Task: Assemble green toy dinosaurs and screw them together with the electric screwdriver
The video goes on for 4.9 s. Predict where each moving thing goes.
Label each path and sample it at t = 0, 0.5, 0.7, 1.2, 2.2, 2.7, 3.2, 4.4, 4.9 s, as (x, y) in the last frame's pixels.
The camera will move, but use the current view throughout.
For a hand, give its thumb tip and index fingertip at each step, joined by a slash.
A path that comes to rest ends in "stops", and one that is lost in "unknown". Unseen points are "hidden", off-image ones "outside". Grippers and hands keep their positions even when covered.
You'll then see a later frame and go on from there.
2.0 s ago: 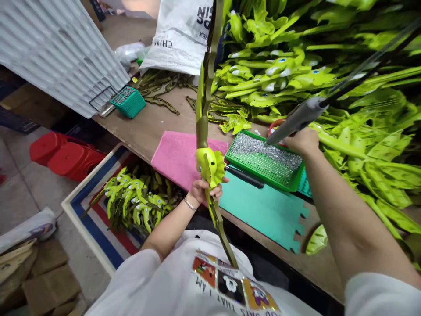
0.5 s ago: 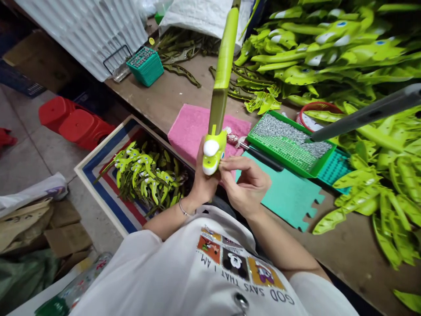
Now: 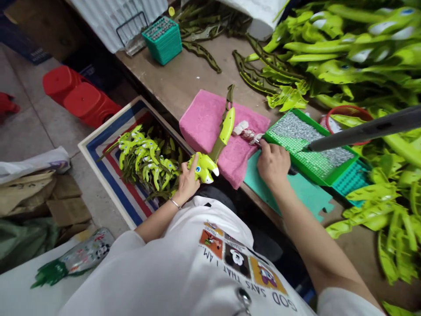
assembled green toy dinosaur: (206, 165) (206, 165) (206, 166) (205, 164) (159, 169) (143, 154) (144, 151) hidden hidden
hammer with cloth-wrapped head: (258, 141) (238, 153) (230, 154) (240, 143) (236, 123) (240, 119) stops
green dinosaur half shell with olive strip: hidden hidden hidden hidden hidden hidden hidden (253, 75) (287, 184)
left hand: (199, 177)/(196, 156) (193, 177)/(197, 155) (192, 176)/(198, 154) (191, 171)/(198, 156) (161, 180)/(145, 168) (145, 155)/(148, 156) (133, 153)/(128, 151) (252, 69)/(243, 62) (262, 173)/(298, 170)
right hand: (264, 151)/(261, 142) (244, 165)/(238, 152) (238, 165)/(228, 153) (243, 156)/(239, 147) (237, 135)/(236, 120) (249, 163)/(243, 152) (243, 172)/(234, 163) (392, 250)/(383, 238) (386, 183)/(370, 169)

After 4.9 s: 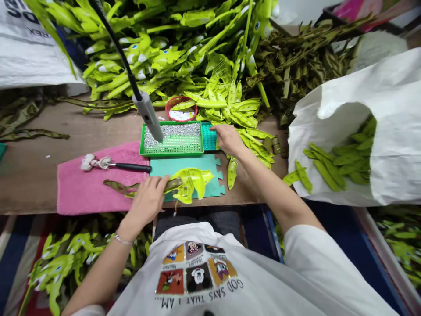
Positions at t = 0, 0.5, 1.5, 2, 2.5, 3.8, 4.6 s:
green dinosaur half shell with olive strip: (179, 184) (187, 181) (183, 181) (191, 176) (188, 180) (188, 182) (189, 178)
left hand: (161, 192)/(172, 172) (179, 188)/(182, 172) (181, 188)/(184, 176) (180, 188)/(183, 176) (180, 189)/(184, 177) (186, 195)/(187, 193) (185, 191)/(186, 191)
right hand: (218, 134)/(209, 132) (225, 128)/(221, 125) (200, 187)/(197, 184) (209, 130)/(208, 129) (195, 189)/(201, 184) (194, 193)/(196, 194) (192, 194)/(189, 187)

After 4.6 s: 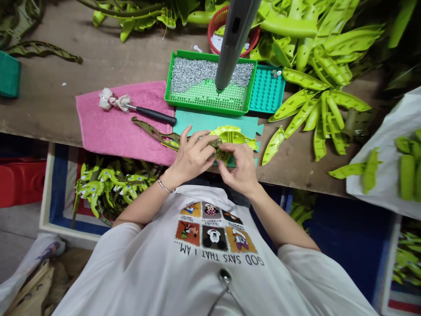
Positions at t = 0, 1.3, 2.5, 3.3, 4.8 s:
left hand: (213, 154)/(213, 155) (211, 166)/(219, 159) (206, 168)/(220, 164) (210, 176)/(221, 167) (214, 175)/(223, 162)
right hand: (220, 160)/(220, 151) (226, 162)/(229, 157) (237, 169)/(232, 169) (231, 163)/(234, 166) (230, 160)/(238, 167)

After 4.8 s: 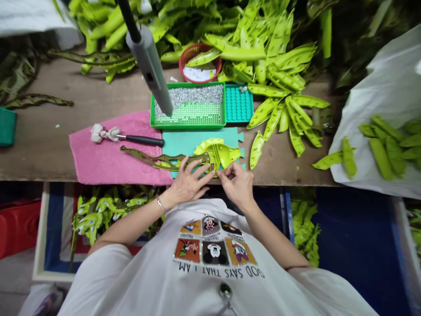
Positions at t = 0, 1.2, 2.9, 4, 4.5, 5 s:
green dinosaur half shell with olive strip: (207, 156) (203, 159) (202, 160) (197, 163) stops
green dinosaur half shell with blue eye: hidden outside (259, 150) (214, 157) stops
left hand: (208, 187)/(215, 173) (214, 184)/(215, 173) (212, 186)/(217, 173) (199, 174)/(195, 158) (198, 166)/(195, 156) (194, 167)/(196, 155)
right hand: (220, 170)/(228, 176) outside (278, 161)/(275, 144) (239, 159)/(233, 152) (239, 157)/(232, 152) (232, 152)/(232, 148)

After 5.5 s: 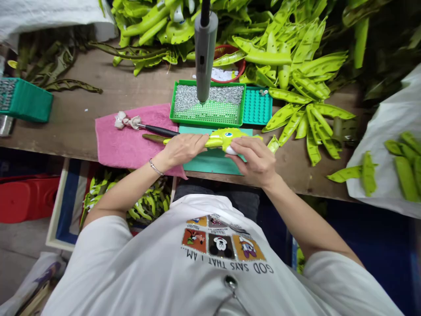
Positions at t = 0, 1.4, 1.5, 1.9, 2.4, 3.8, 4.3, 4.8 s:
green dinosaur half shell with olive strip: (212, 143) (212, 145) (214, 143) (213, 139) (209, 151) (213, 155) (218, 156) (212, 156)
green dinosaur half shell with blue eye: (225, 139) (224, 140) (227, 138) (224, 135) (225, 147) (225, 154) (227, 156) (222, 155)
long olive plastic frame piece: hidden hidden hidden hidden hidden hidden (317, 121) (336, 124)
left hand: (207, 150)/(208, 138) (168, 148)/(172, 140) (169, 147)/(173, 138) (175, 141)/(178, 135) (175, 158)/(179, 143) (222, 171)/(227, 137) (225, 173)/(231, 140) (220, 174)/(225, 142)
right hand: (227, 155)/(226, 149) (175, 147)/(176, 150) (175, 146)/(176, 147) (177, 139)/(176, 140) (218, 149)/(203, 142) unknown

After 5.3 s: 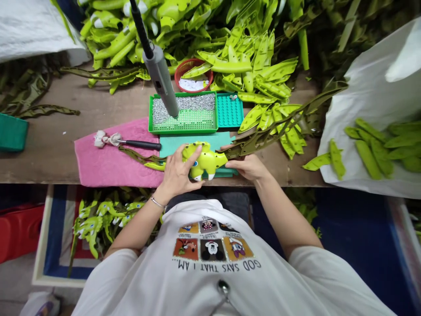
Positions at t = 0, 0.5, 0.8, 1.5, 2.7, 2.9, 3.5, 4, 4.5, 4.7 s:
green dinosaur half shell with olive strip: (191, 162) (190, 161) (190, 163) (174, 145) (133, 162) (137, 159) (139, 161) (140, 158) (149, 155) (149, 154)
green dinosaur half shell with blue eye: (199, 161) (200, 159) (199, 161) (184, 148) (142, 162) (146, 160) (148, 162) (147, 163) (157, 158) (156, 158)
long olive plastic frame piece: (282, 125) (278, 124) (278, 125) (266, 144) (205, 152) (205, 157) (205, 161) (210, 165) (213, 164) (213, 160)
left hand: (201, 179)/(199, 148) (200, 179)/(199, 147) (199, 181)/(199, 147) (194, 182)/(185, 171) (161, 167)/(159, 159) (164, 166)/(166, 158) (170, 169)/(168, 164) (174, 170)/(168, 163) (196, 183)/(194, 174) (202, 169)/(202, 153)
right hand: (225, 166)/(220, 149) (221, 164)/(220, 147) (226, 155)/(222, 151) (212, 156)/(211, 146) (203, 162)/(198, 157) (189, 172)/(182, 170) (186, 175)/(180, 179) (180, 180)/(185, 173) (192, 161)/(192, 159) (250, 157)/(254, 153)

